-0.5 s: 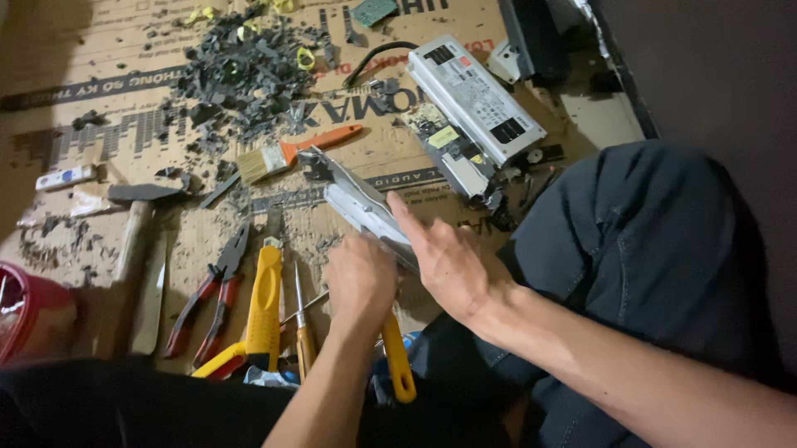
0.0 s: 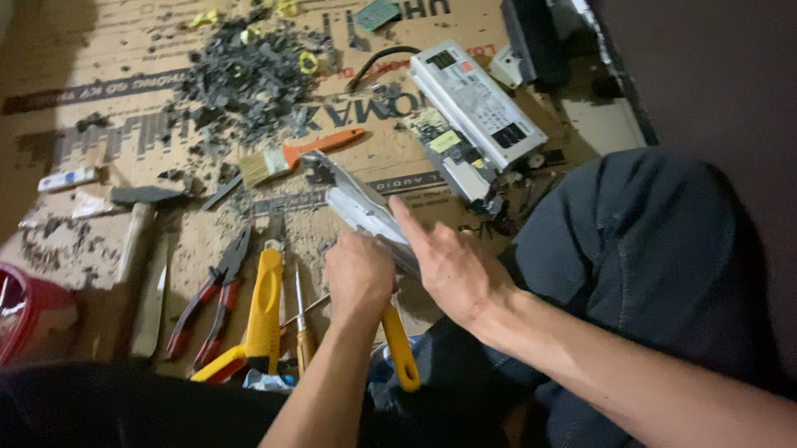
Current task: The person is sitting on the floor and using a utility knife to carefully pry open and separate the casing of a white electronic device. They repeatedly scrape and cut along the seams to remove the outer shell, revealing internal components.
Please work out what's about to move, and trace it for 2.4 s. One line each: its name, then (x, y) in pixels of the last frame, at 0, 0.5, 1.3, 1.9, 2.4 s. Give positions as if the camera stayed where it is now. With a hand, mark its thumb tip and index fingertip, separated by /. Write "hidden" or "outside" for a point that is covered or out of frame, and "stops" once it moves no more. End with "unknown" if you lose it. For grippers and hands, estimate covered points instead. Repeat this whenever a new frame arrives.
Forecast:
yellow-handled utility knife: (397, 341) (384, 346) (309, 313) (314, 315) (317, 323)
left hand: (375, 247)/(375, 262) (382, 253)/(382, 269) (340, 228)/(340, 244) (342, 229)/(335, 244) (344, 230)/(332, 242)
right hand: (431, 248)/(396, 205) (437, 250)/(395, 196) (439, 245)/(399, 188) (434, 244)/(399, 185) (430, 247)/(392, 195)

